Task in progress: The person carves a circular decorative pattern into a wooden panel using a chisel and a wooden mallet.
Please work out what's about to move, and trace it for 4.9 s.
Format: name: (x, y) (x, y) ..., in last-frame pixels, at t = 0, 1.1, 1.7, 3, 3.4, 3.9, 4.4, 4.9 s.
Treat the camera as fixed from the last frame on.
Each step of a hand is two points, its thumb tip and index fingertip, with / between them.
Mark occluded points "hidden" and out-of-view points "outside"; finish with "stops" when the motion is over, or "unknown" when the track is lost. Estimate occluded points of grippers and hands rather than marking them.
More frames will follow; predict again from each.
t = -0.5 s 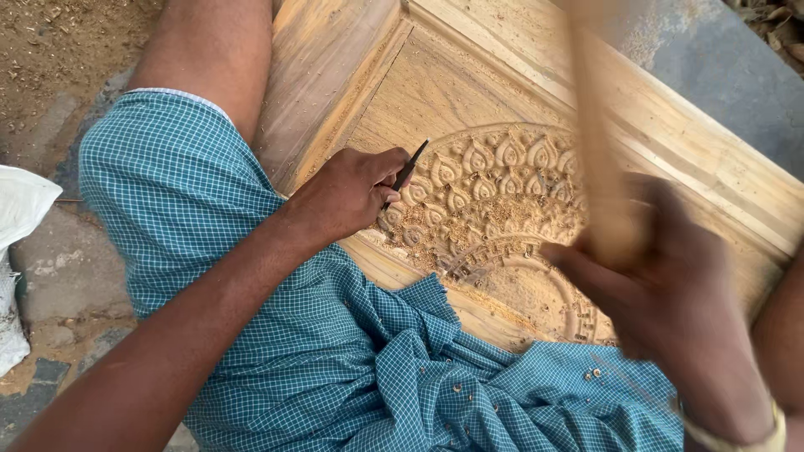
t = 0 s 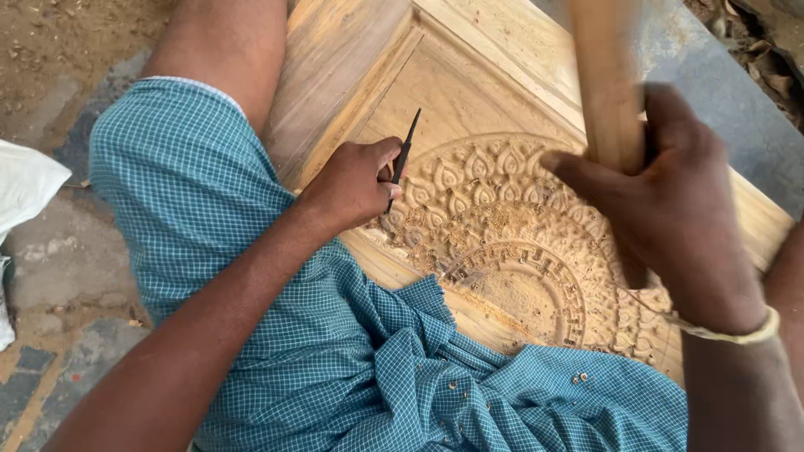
thin dark metal chisel: (402, 158) (354, 181) hidden hidden (363, 200) (376, 198) (386, 175) (371, 184)
wooden block mallet: (613, 107) (457, 79) (369, 218) (321, 175) (401, 147) (436, 156) (539, 103) (522, 152)
left hand: (398, 194)/(393, 177) (370, 203)/(361, 191) (373, 230)/(366, 238) (374, 212)/(367, 212) (371, 193)/(367, 193) (382, 192)/(366, 174) (388, 194)/(382, 165) (390, 202)/(378, 182)
right hand: (555, 160)/(609, 125) (472, 175)/(505, 107) (466, 240)/(460, 185) (450, 201)/(440, 158) (470, 150)/(465, 131) (481, 167)/(494, 135) (503, 166)/(541, 102) (537, 244)/(576, 176)

